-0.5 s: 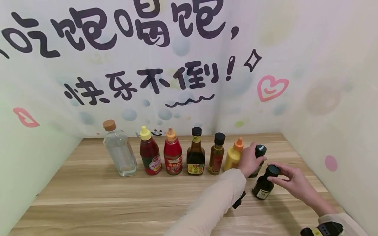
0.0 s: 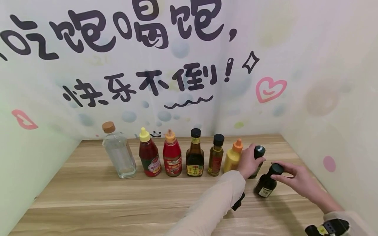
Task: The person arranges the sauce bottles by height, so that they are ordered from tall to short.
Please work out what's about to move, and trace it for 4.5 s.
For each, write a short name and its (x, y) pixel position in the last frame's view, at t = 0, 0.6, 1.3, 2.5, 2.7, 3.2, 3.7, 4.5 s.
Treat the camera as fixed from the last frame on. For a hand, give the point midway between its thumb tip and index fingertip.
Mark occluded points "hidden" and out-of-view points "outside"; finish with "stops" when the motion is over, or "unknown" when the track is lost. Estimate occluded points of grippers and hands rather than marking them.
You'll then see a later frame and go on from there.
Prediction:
small dark bottle with white label: (268, 182) (279, 166) (274, 164) (270, 164) stops
left hand: (262, 153) (262, 154) (262, 153) (261, 154) (261, 154) (262, 152) (262, 148) (248, 158)
right hand: (271, 169) (284, 154) (276, 150) (273, 150) (272, 150) (272, 150) (274, 148) (280, 138)

